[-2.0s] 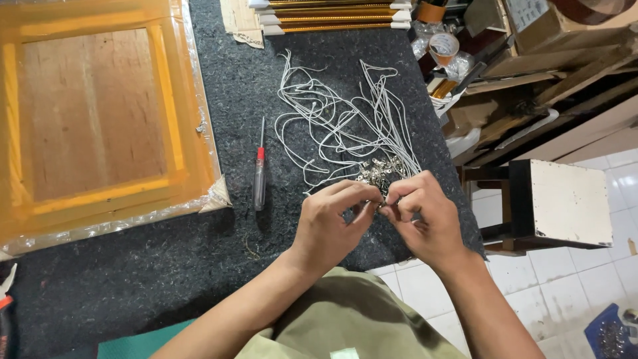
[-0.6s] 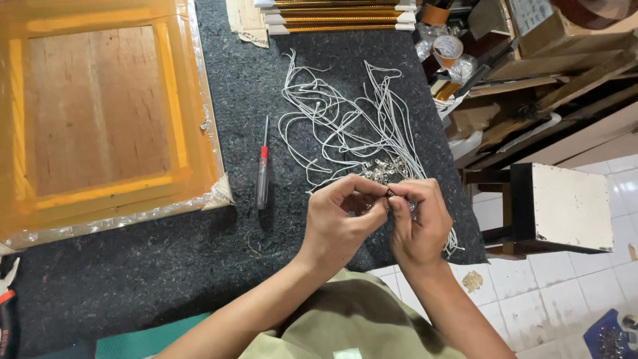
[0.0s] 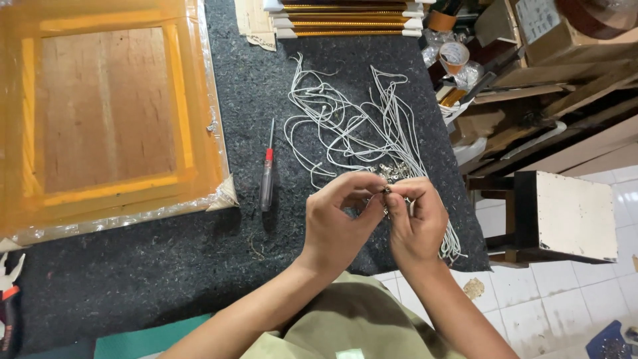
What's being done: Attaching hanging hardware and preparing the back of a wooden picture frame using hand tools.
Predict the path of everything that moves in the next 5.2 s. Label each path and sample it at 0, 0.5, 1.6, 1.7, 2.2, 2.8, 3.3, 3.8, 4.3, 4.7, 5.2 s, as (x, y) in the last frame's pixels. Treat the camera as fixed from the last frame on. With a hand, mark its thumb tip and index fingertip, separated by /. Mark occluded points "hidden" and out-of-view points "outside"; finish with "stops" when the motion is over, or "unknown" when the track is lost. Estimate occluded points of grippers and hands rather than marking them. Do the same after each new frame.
screwdriver with clear and red handle: (268, 166) (268, 166) (268, 166) (268, 166) (231, 159) (199, 178) (110, 185) (18, 189) outside outside outside
small metal hanger with screw: (387, 188) (392, 200) (263, 188) (234, 190) (116, 203) (49, 233) outside outside outside outside outside
left hand: (378, 198)/(384, 183) (380, 200)/(392, 194) (264, 196)/(263, 188) (234, 194)/(232, 190) (113, 206)/(106, 201) (48, 237)/(43, 234) outside outside outside outside outside
right hand: (392, 191)/(392, 188) (391, 198)/(404, 201) (297, 191)/(290, 174) (267, 193)/(264, 175) (209, 184)/(219, 186) (179, 203)/(189, 174) (85, 209)/(88, 184) outside outside outside outside

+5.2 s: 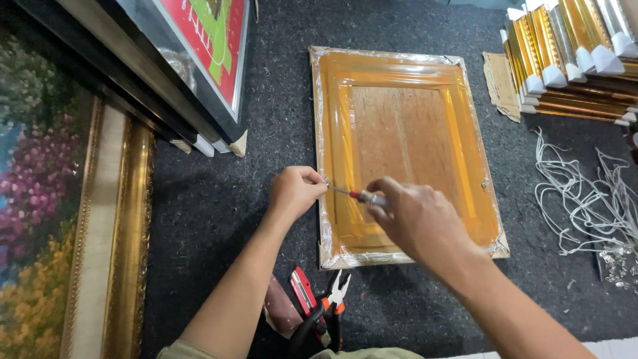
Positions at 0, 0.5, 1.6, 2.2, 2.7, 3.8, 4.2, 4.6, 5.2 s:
screwdriver with clear and red handle: (359, 196) (350, 178) (346, 175) (346, 173) (338, 173) (344, 171) (348, 173) (354, 167) (347, 169)
right hand: (370, 214)/(368, 196) (356, 177)/(352, 175) (360, 174)/(349, 175) (372, 168)/(355, 159) (342, 156)/(349, 156) (355, 165)/(350, 161) (372, 154)/(352, 171) (357, 144)/(372, 163) (343, 150)/(356, 141)

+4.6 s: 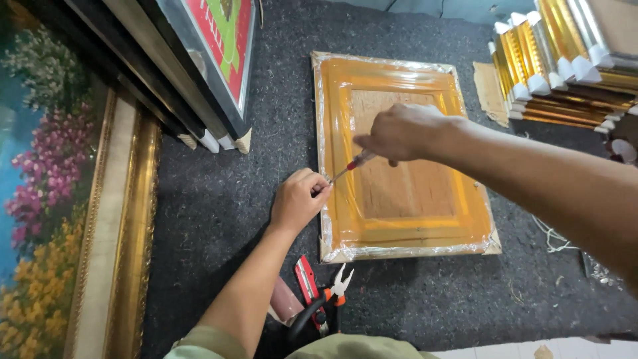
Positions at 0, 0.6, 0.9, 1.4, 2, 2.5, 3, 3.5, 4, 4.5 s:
left hand: (327, 189)/(324, 190) (327, 191)/(324, 189) (326, 191)/(324, 177) (327, 191)/(329, 185) (327, 191)/(328, 185) (327, 190)/(328, 184) (329, 190)/(323, 169) (330, 191)/(315, 162) stops
right hand: (357, 141)/(371, 161) (345, 146)/(356, 140) (359, 161)/(351, 165) (371, 153)/(352, 163) (358, 159)/(347, 166) (369, 153)/(347, 164) (385, 141)/(367, 134) (370, 132)/(377, 148) (353, 132)/(352, 139) (369, 134)/(350, 140)

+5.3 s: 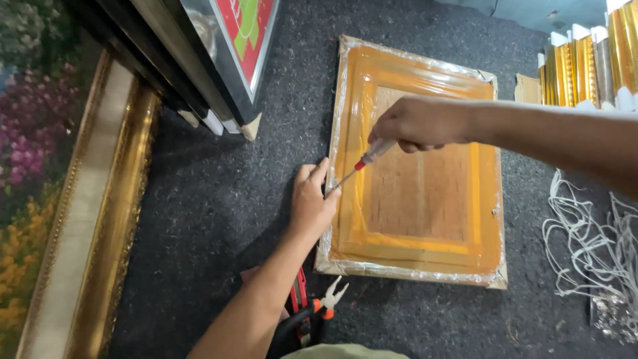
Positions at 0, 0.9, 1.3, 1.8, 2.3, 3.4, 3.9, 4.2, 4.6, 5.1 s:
screwdriver with clear and red handle: (362, 163) (362, 167) (364, 165) (361, 168) (359, 172) (358, 178) (354, 175) (355, 181) (349, 180) (349, 182)
right hand: (376, 131)/(375, 147) (397, 146)/(365, 160) (373, 142)/(374, 144) (374, 145)/(370, 149) (375, 164)/(368, 167) (388, 171)/(359, 165) (362, 172)/(363, 157) (380, 188)/(357, 168) (351, 183)/(345, 175) (369, 189)/(365, 185)

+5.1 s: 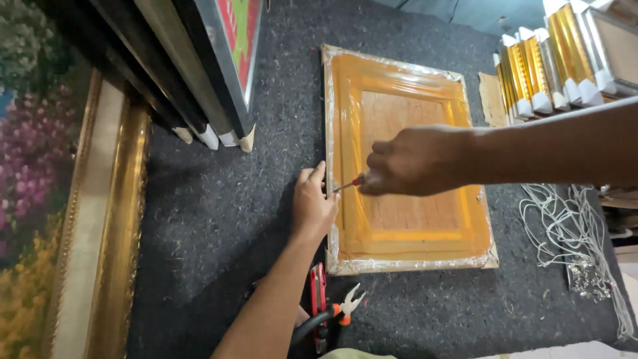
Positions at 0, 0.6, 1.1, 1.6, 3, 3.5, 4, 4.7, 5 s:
left hand: (333, 197)/(321, 162) (334, 194)/(320, 161) (335, 195)/(322, 161) (335, 196)/(322, 162) (340, 215)/(327, 180) (343, 229)/(335, 195) (343, 231)/(341, 200) stops
right hand: (381, 185)/(374, 182) (381, 195)/(373, 167) (367, 182)/(358, 176) (386, 186)/(354, 191) (387, 169)/(361, 158) (364, 156)/(372, 166) (383, 176)/(363, 186) (376, 182)/(362, 190) (369, 158)/(374, 171)

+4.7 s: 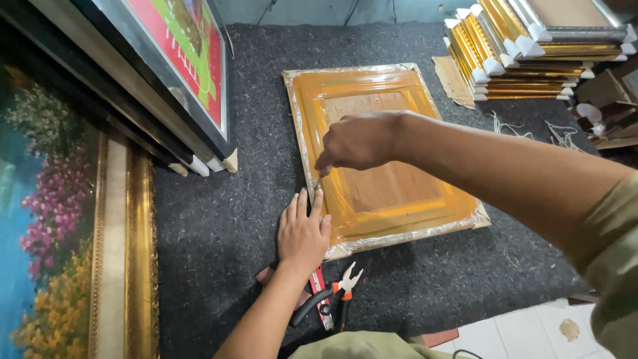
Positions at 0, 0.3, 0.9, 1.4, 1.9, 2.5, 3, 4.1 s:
right hand: (330, 163)/(324, 174) (325, 148)/(336, 159) (324, 144)/(335, 153) (320, 160)/(320, 166) (336, 157)/(327, 170) (330, 158)/(320, 154) (335, 159)/(341, 168) (336, 158)/(344, 168)

